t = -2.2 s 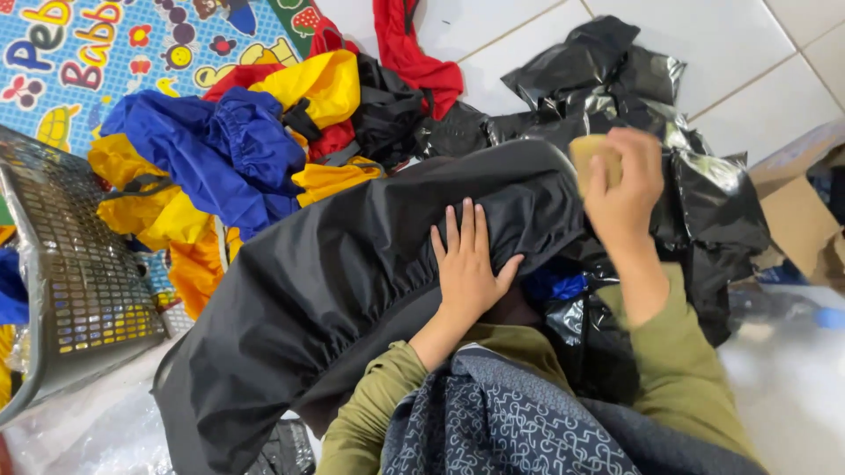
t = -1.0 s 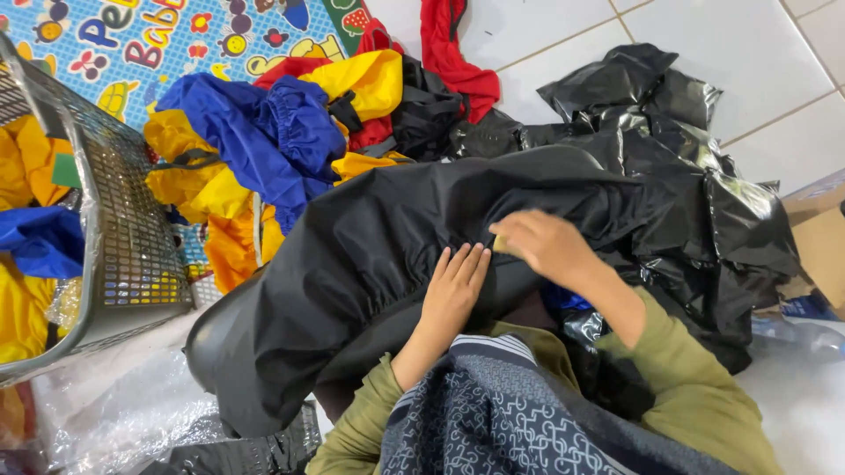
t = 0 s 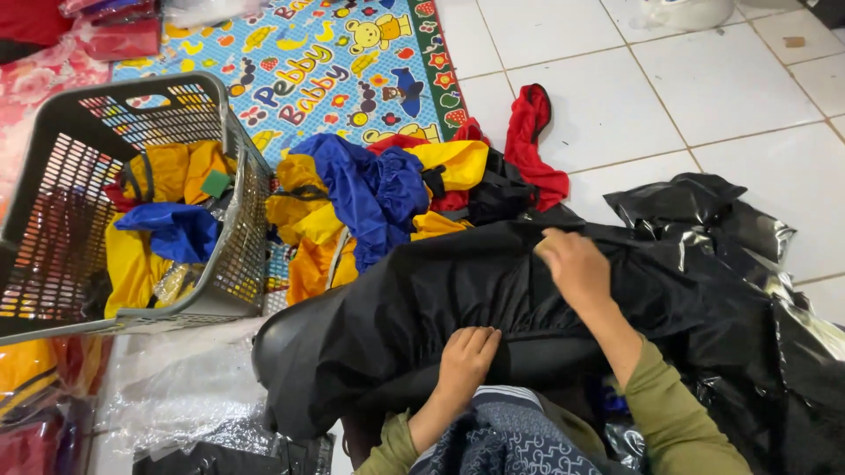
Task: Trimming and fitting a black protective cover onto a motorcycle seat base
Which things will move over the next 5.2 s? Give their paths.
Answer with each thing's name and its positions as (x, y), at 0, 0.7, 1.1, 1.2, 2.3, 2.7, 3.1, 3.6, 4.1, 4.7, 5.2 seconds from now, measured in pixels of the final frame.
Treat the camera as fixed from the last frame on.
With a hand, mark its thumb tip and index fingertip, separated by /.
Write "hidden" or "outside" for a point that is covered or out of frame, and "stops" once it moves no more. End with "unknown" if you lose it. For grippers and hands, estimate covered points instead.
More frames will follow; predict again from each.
black fabric seat cover: (469, 297) (460, 290) (465, 294) (446, 307) (401, 302) (410, 295) (418, 294) (448, 295) (492, 290) (512, 287) (524, 297)
yellow sponge: (544, 247) (459, 333) (437, 325) (443, 281) (345, 354) (321, 338) (279, 375) (367, 374) (493, 358) (674, 336) (692, 355)
left hand: (490, 338)/(498, 335) (455, 348)/(460, 340) (457, 353)/(465, 348) (455, 359)/(462, 354) (411, 357)/(345, 372) (407, 353)/(350, 393) (391, 377)/(375, 388) (292, 425)/(253, 436) (294, 380)/(278, 397) (456, 329)/(443, 318) (543, 397)/(546, 336)
right hand: (541, 262)/(538, 242) (459, 329)/(449, 312) (439, 323)/(428, 306) (441, 294)/(440, 276) (349, 341)/(344, 324) (322, 335)/(323, 312) (276, 353)/(271, 337) (359, 386)/(344, 371) (367, 384)/(335, 380) (644, 321)/(694, 313) (652, 330)/(686, 325)

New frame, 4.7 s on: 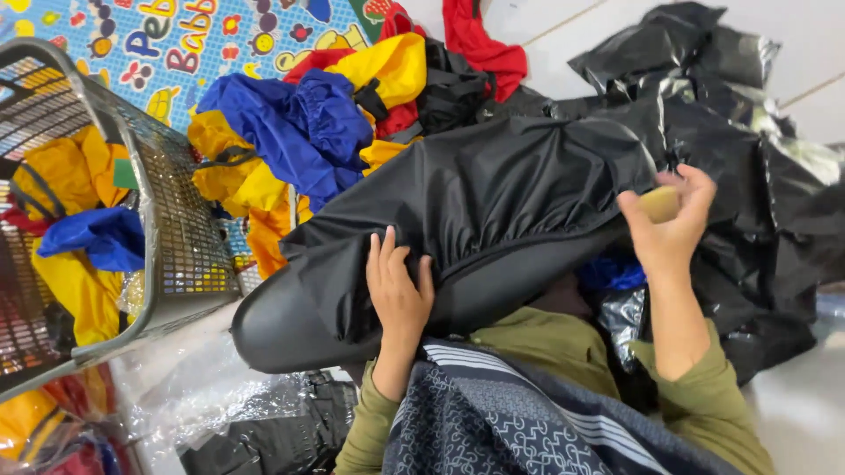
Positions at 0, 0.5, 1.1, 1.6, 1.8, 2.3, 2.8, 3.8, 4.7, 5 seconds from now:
black fabric seat cover: (475, 198) (492, 204) (413, 229) (421, 232) (419, 224) (390, 228) (399, 221) (403, 243) (408, 256) (395, 261)
yellow sponge: (657, 205) (679, 222) (500, 244) (506, 151) (475, 176) (386, 249) (313, 272) (496, 281) (495, 309) (459, 288)
left hand: (427, 259)/(410, 252) (532, 300)/(522, 241) (517, 303)/(509, 288) (521, 280)/(505, 241) (521, 285)/(505, 247) (411, 307)/(397, 290) (395, 307)/(386, 293) (396, 329)/(356, 328) (450, 319)/(450, 293) (451, 336)/(424, 291)
right hand: (624, 196)/(678, 174) (634, 205)/(670, 190) (511, 268)/(487, 223) (498, 160)/(508, 146) (473, 210)/(479, 205) (384, 260)/(367, 238) (314, 272)/(310, 260) (476, 290)/(470, 255) (472, 328)/(456, 301) (438, 303)/(417, 272)

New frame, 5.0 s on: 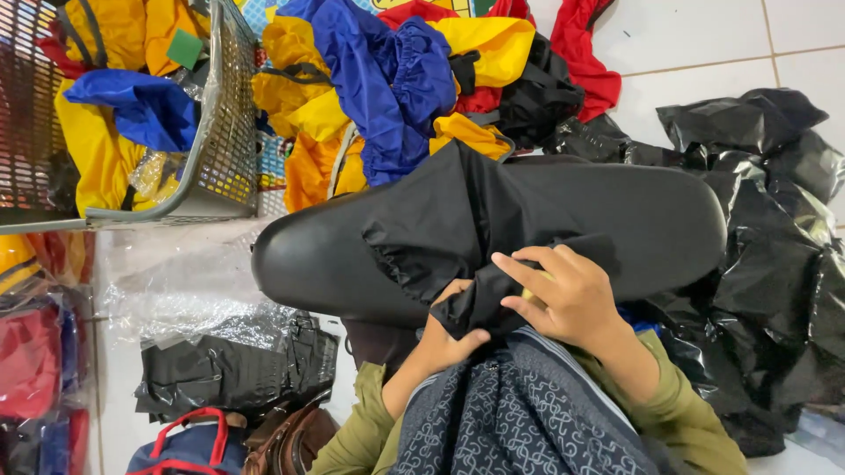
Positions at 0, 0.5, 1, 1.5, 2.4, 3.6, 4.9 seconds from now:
black fabric seat cover: (469, 237) (457, 231) (469, 230) (455, 228) (480, 225) (508, 223) (494, 243)
yellow sponge: (535, 288) (520, 257) (533, 253) (527, 235) (592, 184) (467, 255) (577, 206)
left hand: (495, 330)/(478, 277) (435, 352)/(424, 315) (432, 299)/(425, 264) (499, 315)/(458, 271) (458, 305)/(448, 294) (442, 248)/(435, 217) (419, 255)/(406, 219)
right hand: (506, 295)/(495, 256) (486, 270)/(483, 256) (499, 265)/(500, 255) (506, 240)/(505, 214) (575, 190)/(564, 189) (447, 263)/(445, 244) (552, 210)/(560, 203)

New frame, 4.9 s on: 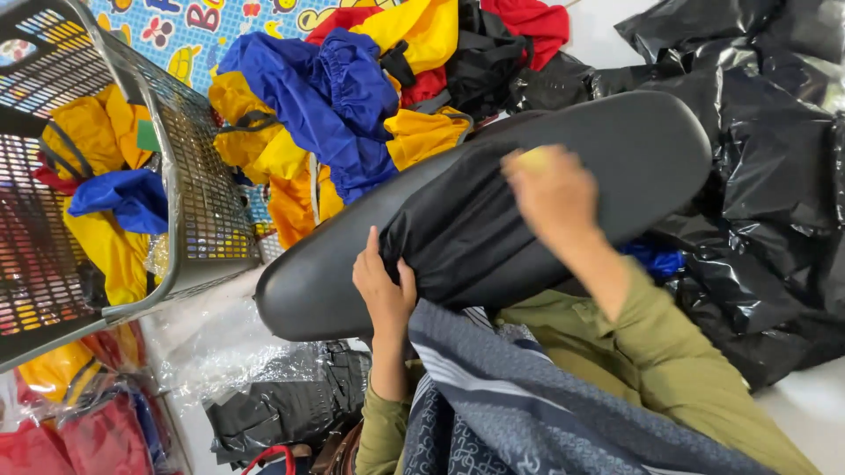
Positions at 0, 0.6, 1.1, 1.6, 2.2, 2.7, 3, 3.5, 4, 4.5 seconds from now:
black fabric seat cover: (462, 224) (494, 184) (510, 190) (520, 202) (534, 187) (516, 225) (506, 232) (456, 225) (451, 216) (452, 229)
yellow sponge: (533, 161) (493, 238) (460, 237) (483, 246) (611, 170) (558, 148) (522, 185) (522, 190) (421, 250) (547, 239)
left hand: (395, 258)/(367, 229) (512, 296)/(517, 292) (530, 300)/(530, 298) (542, 314)/(545, 308) (533, 181)/(555, 148) (487, 202)/(472, 179) (490, 201)/(440, 172) (475, 238)/(480, 234) (488, 262)/(492, 257) (464, 258)/(470, 248)
right hand: (509, 173)/(515, 163) (513, 239)/(506, 228) (452, 238)/(449, 233) (478, 245)/(470, 231) (606, 168)/(614, 147) (547, 166)/(550, 145) (519, 195)/(520, 180) (520, 183)/(512, 157) (421, 234)/(415, 221) (542, 220)/(550, 203)

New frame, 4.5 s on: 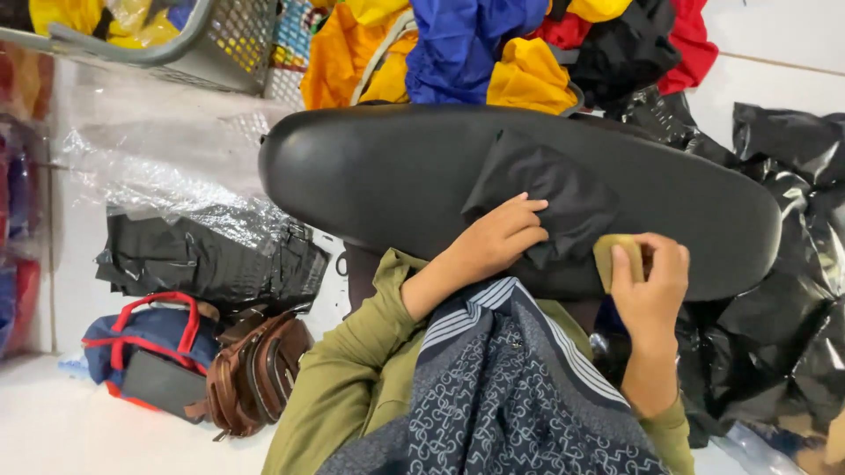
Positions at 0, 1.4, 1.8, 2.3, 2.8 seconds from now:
black fabric seat cover: (544, 198) (554, 193) (540, 191) (687, 150) (657, 229)
yellow sponge: (615, 260) hidden hidden (598, 247) hidden
clear plastic bag: hidden (164, 157) (396, 177) (443, 156) (429, 149)
left hand: (536, 232)/(549, 227) (172, 187)/(199, 186) (451, 228)/(432, 183) (497, 221)/(493, 185) (475, 196)/(485, 179)
right hand: (624, 240)/(644, 231) (556, 233)/(553, 194) (566, 221)/(538, 183) (663, 183)/(694, 160) (644, 256)/(674, 223)

